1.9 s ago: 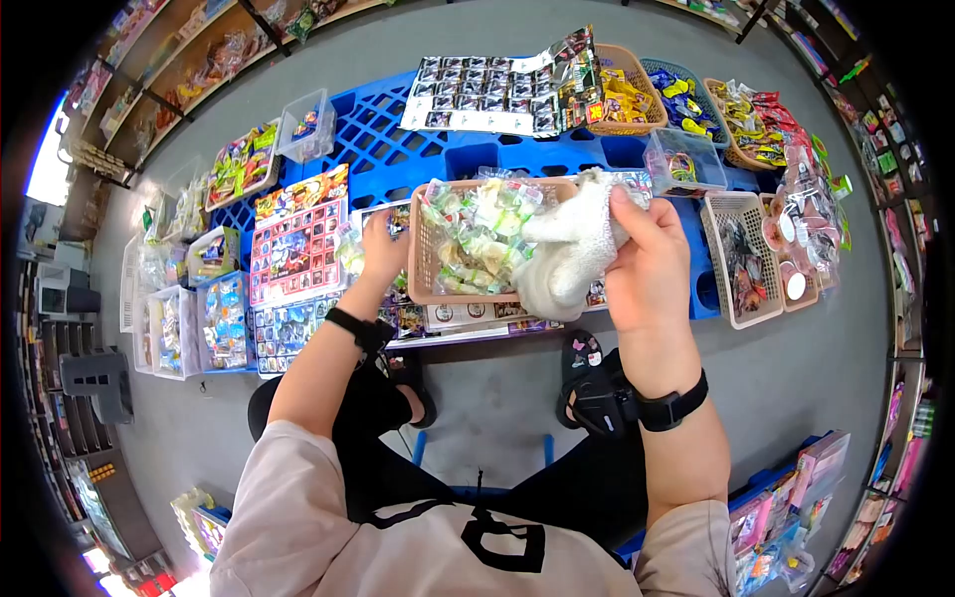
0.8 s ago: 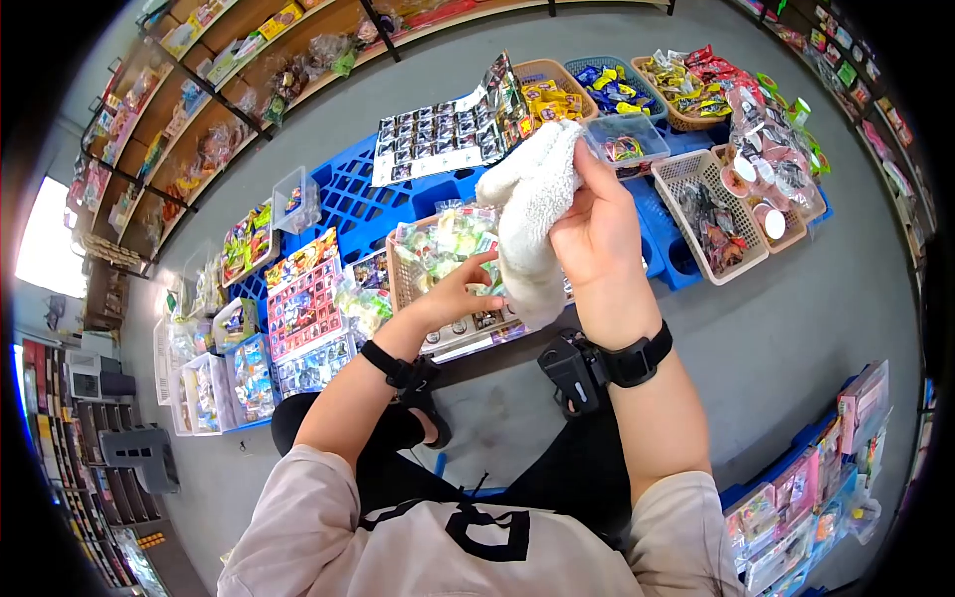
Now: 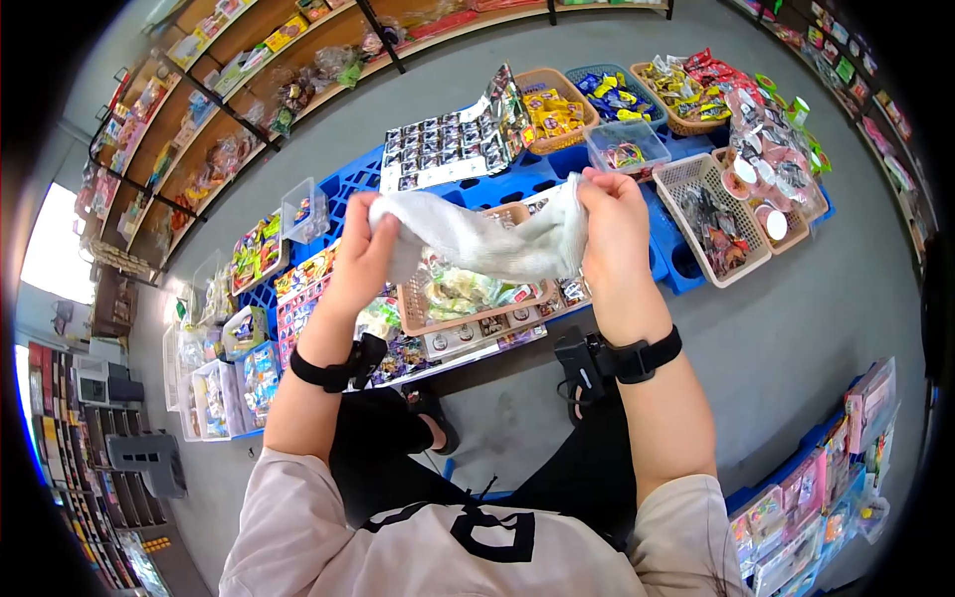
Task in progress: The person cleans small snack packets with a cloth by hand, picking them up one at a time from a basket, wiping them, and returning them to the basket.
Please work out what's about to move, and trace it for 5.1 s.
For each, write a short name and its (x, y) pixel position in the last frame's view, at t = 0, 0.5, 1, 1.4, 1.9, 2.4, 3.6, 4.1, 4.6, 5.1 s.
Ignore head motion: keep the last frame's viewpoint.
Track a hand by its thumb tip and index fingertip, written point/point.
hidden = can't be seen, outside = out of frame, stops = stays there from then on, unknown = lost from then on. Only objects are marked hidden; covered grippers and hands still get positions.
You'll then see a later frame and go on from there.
white cleaning cloth: (485, 239) (440, 350) (459, 321) (561, 226) (547, 219) (455, 255) (403, 272) (420, 265) (447, 283) (432, 264)
green and clear snack packet with red logo: hidden hidden hidden (445, 301) (427, 288) (410, 194) (363, 224) (372, 218) (360, 206) (367, 213)
left hand: (393, 211)/(391, 199) (452, 330)/(475, 310) (421, 218)/(419, 202) (437, 308)/(434, 285) (409, 280)/(400, 282) (376, 233)/(380, 235) (338, 231)/(368, 242) (341, 227)/(372, 240) (345, 224)/(374, 213) (361, 230)/(389, 238)
right hand: (585, 169)/(600, 174) (453, 306)/(427, 286) (446, 344)/(400, 317) (525, 250)/(519, 206) (512, 211)/(514, 163) (411, 257)/(405, 229) (390, 267)/(389, 250) (392, 286)/(393, 263) (429, 221)/(423, 220) (413, 232)/(415, 215)

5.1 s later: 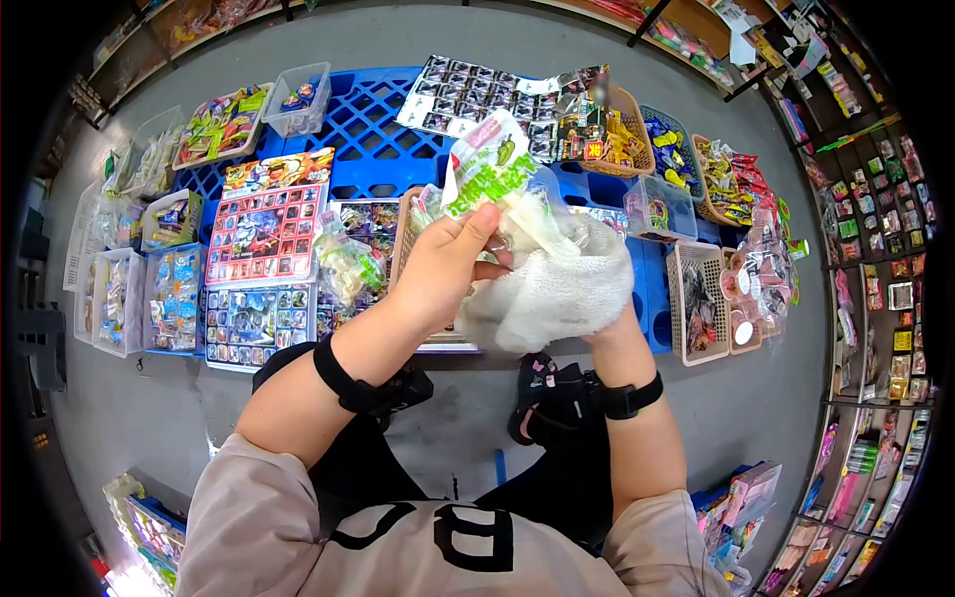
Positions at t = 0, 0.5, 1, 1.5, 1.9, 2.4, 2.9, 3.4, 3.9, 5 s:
white cleaning cloth: (555, 291) (571, 281) (557, 292) (529, 293) (548, 299) (524, 316) (531, 324) (543, 319) (584, 295) (560, 282)
green and clear snack packet with red logo: (504, 182) (508, 181) (454, 186) (497, 207) (527, 227) (483, 198) (507, 216) (518, 220) (494, 211) (481, 281)
left hand: (490, 202)/(514, 230) (479, 196)/(499, 228) (475, 215)/(483, 179) (500, 220)/(521, 216) (525, 254)/(545, 248) (465, 184)/(502, 176) (492, 208)/(524, 205) (508, 219)/(528, 206) (491, 211)/(499, 183) (482, 286)/(509, 255)
right hand: (553, 243)/(550, 217) (582, 243)/(578, 224) (524, 283)/(529, 217) (490, 271)/(532, 200) (503, 287)/(514, 237) (483, 308)/(486, 247) (528, 293)/(523, 261) (533, 286)/(530, 259) (576, 289)/(580, 240) (529, 274)/(531, 230)

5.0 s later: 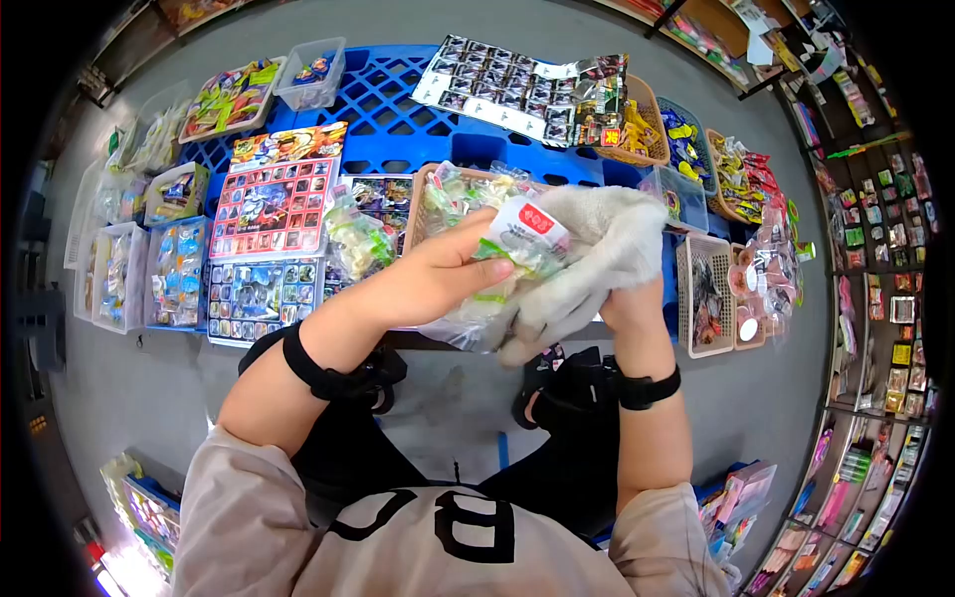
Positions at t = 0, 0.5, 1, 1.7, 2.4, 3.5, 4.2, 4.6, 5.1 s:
white cleaning cloth: (592, 261) (512, 307) (534, 318) (587, 298) (680, 296) (570, 272) (532, 272) (536, 284) (558, 283)
green and clear snack packet with red logo: (510, 257) (474, 296) (530, 289) (348, 219) (358, 239) stops
green and clear snack packet with red logo: hidden hidden hidden hidden (473, 253) (541, 218) (527, 222) (531, 224) (511, 242)
left hand: (513, 261)/(539, 232) (512, 252)/(510, 246) (519, 272)/(514, 263) (335, 195)/(329, 200) (473, 227)/(456, 230) (536, 203)/(539, 234) (517, 210)/(507, 217) (520, 229)/(498, 229) (507, 216)/(482, 212)
right hand: (562, 251)/(563, 208) (502, 286)/(510, 252) (525, 306)/(526, 272) (608, 292)/(614, 278) (698, 303)/(727, 286) (590, 218)/(591, 203) (542, 247)/(538, 214) (554, 245)/(553, 216) (559, 258)/(556, 234)

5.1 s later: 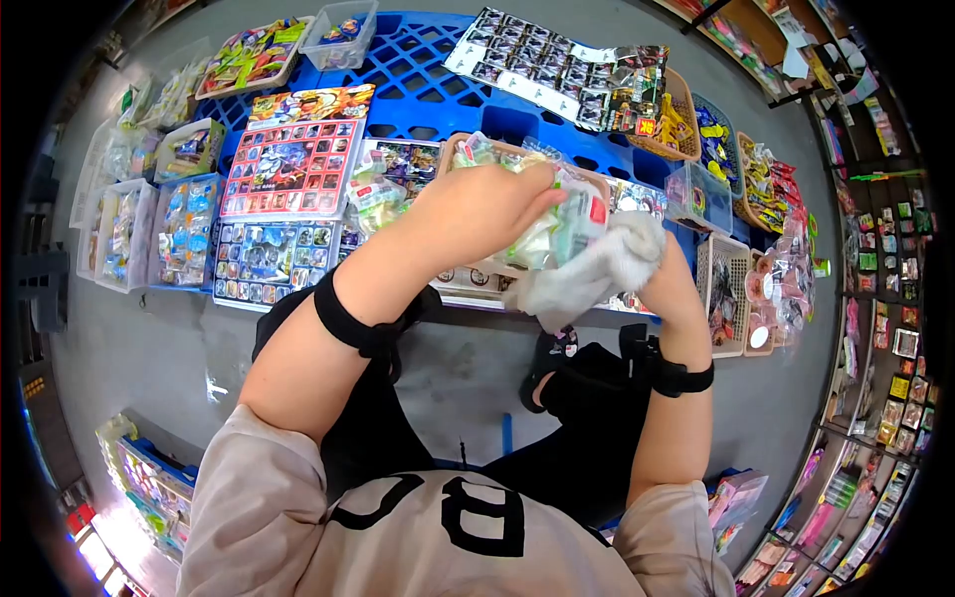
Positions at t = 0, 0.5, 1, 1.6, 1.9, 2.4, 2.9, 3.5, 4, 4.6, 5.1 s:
white cleaning cloth: (597, 269) (579, 269) (579, 266) (579, 263) (580, 266) (582, 272) (656, 251) (617, 248) (650, 254) (602, 260) (587, 257)
green and clear snack packet with red logo: (558, 221) (585, 216) (578, 219) (575, 223) (572, 223) (568, 223) (564, 222) (591, 233) (591, 207) (603, 197) (608, 189)
left hand: (557, 193)/(529, 186) (587, 213)/(560, 213) (568, 227)/(550, 223) (559, 230)/(542, 225) (561, 239)/(544, 234) (558, 246)/(537, 242) (543, 200)/(527, 200) (589, 212)/(569, 213) (559, 178)/(545, 181) (569, 176)/(554, 182) (576, 188)/(567, 195)
right hand: (601, 243)/(599, 218) (607, 230)/(602, 204) (595, 228)/(598, 205) (594, 235)/(604, 207) (598, 247)/(605, 216) (599, 253)/(599, 230) (693, 237)/(695, 203) (627, 212)/(625, 194) (697, 197)/(672, 169) (607, 235)/(610, 212) (584, 229)/(605, 194)

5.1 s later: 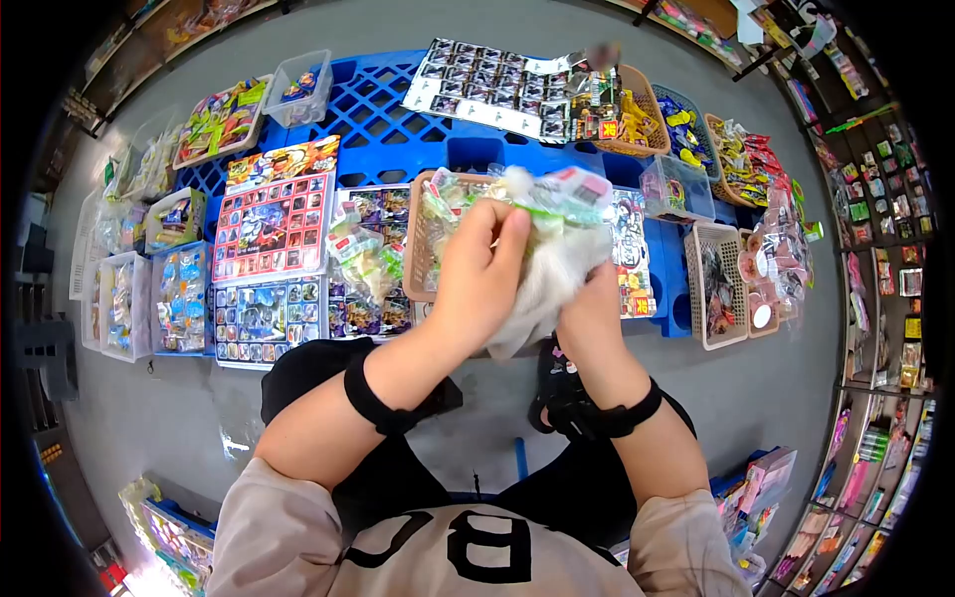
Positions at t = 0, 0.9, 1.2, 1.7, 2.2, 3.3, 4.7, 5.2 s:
white cleaning cloth: (549, 281) (536, 289) (504, 291) (507, 321) (520, 330) (528, 310) (535, 314) (661, 272)
green and clear snack packet with red logo: (555, 209) (529, 211) (505, 209) (512, 232) (531, 245) (487, 207) (491, 233) (367, 243)
left hand: (522, 216)/(516, 223) (504, 232)/(504, 212) (451, 201)/(457, 208) (472, 208)/(488, 214) (508, 236)/(510, 246) (471, 193)/(473, 169) (470, 236)/(459, 212) (358, 238)/(353, 217)
right hand: (540, 254)/(558, 213) (544, 248)/(543, 219) (494, 281)/(493, 244) (497, 302)/(488, 252) (515, 277)/(506, 255) (540, 294)/(532, 252) (536, 306)/(529, 278) (721, 250)/(719, 231)

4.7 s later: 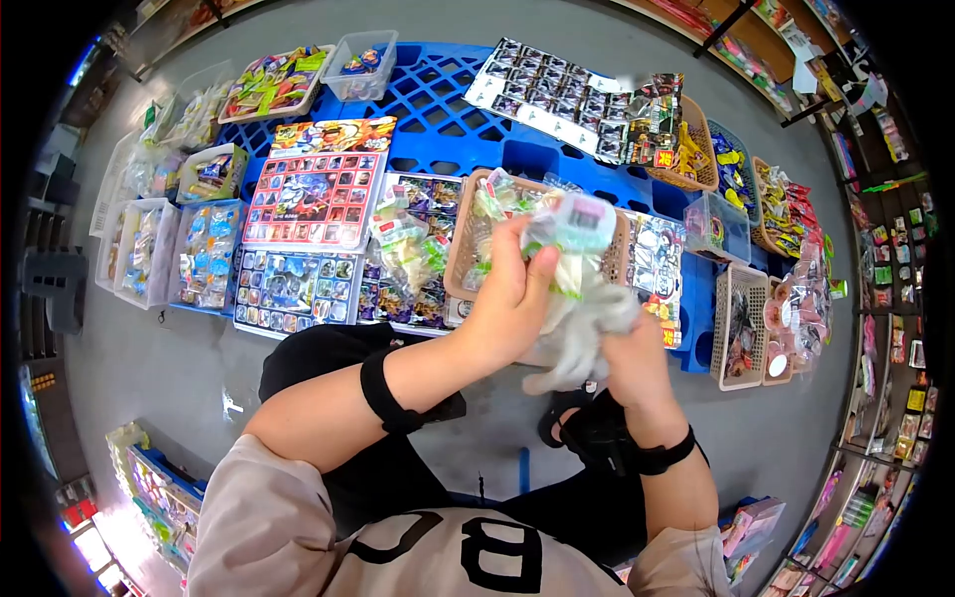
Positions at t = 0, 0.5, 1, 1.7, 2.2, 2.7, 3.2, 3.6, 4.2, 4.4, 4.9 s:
white cleaning cloth: (585, 331) (706, 310) (758, 332) (695, 302) (646, 305) (673, 294) (710, 306) (707, 315) (681, 274) (644, 299) (618, 321)
green and clear snack packet with red logo: (569, 246) (413, 230) (408, 240) stops
green and clear snack packet with red logo: hidden hidden (530, 268) (602, 241) (637, 246) (652, 248) (690, 265) (675, 275) (610, 218) (663, 233) (626, 263)
left hand: (544, 244)/(534, 218) (404, 224)/(402, 201) (542, 296)/(550, 257) (619, 261)/(615, 208) (646, 278)/(657, 209) (627, 240)/(628, 236) (586, 313)/(586, 321) (570, 313)/(574, 295) (605, 209)/(615, 169) (650, 292)/(671, 219) (619, 254)/(615, 226)
right hand: (588, 323)/(584, 295) (765, 298)/(765, 279) (800, 318)/(801, 307) (710, 292)/(710, 262) (665, 254)/(661, 227) (699, 255)/(702, 229) (738, 273)/(740, 249) (724, 283)/(731, 255) (733, 264)/(729, 236) (610, 300)/(635, 240) (668, 259)/(662, 238)

